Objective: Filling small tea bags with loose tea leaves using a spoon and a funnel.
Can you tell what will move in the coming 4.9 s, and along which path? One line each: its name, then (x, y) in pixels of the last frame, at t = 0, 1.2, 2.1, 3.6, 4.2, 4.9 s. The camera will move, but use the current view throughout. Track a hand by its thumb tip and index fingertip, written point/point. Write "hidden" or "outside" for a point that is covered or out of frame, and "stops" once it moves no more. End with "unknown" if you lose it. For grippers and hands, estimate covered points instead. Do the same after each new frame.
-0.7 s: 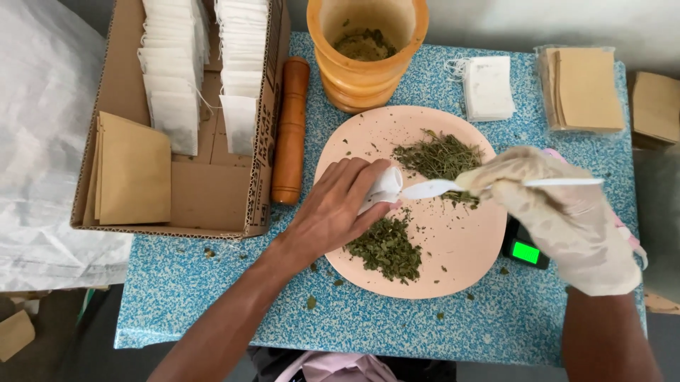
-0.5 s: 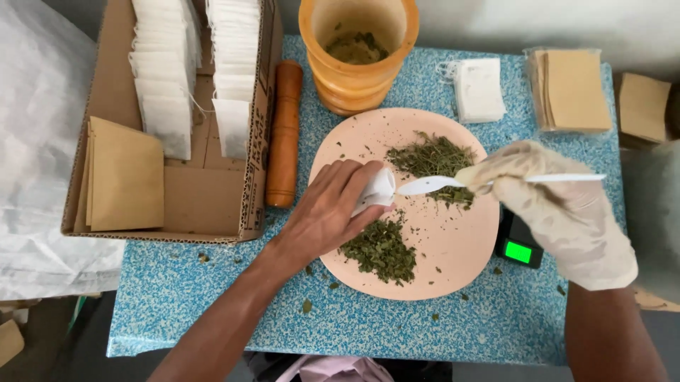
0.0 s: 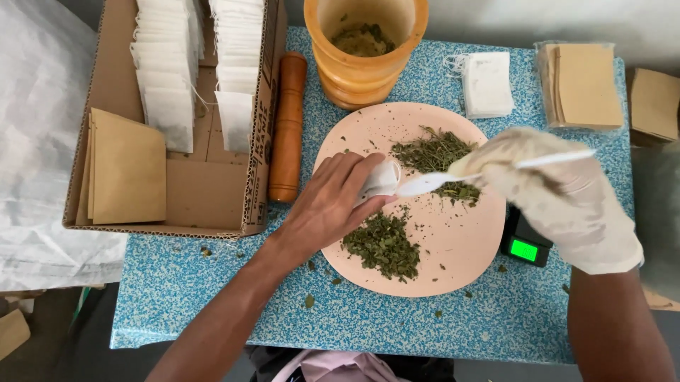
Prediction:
white plastic spoon: (495, 170) (453, 174) (466, 148) (437, 186) (432, 185) (415, 192)
left hand: (389, 199)/(382, 159) (387, 197)/(382, 155) (399, 216)/(388, 163) (393, 206)/(383, 154) stops
right hand: (492, 174)/(480, 171) (464, 164)/(445, 174) (452, 146)/(434, 151) (445, 180)/(425, 182) (437, 180)/(421, 189) (418, 187)/(403, 197)

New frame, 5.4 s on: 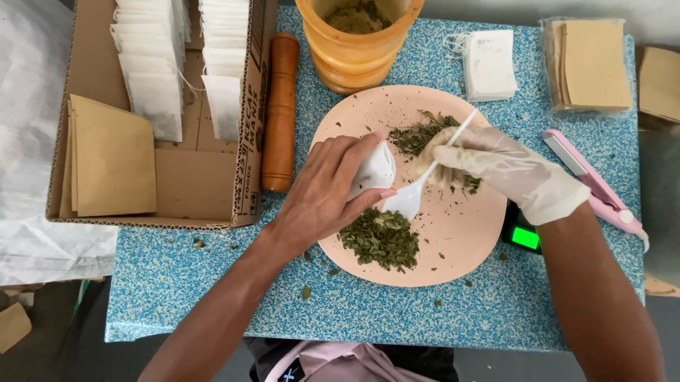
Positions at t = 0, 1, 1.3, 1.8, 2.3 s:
white plastic spoon: (431, 168) (462, 119) (448, 148) (447, 182) (436, 162)
right hand: (437, 156)/(422, 167) (471, 113)/(446, 119) (438, 156)/(419, 152) (450, 170)/(438, 175) (441, 167)/(422, 161)

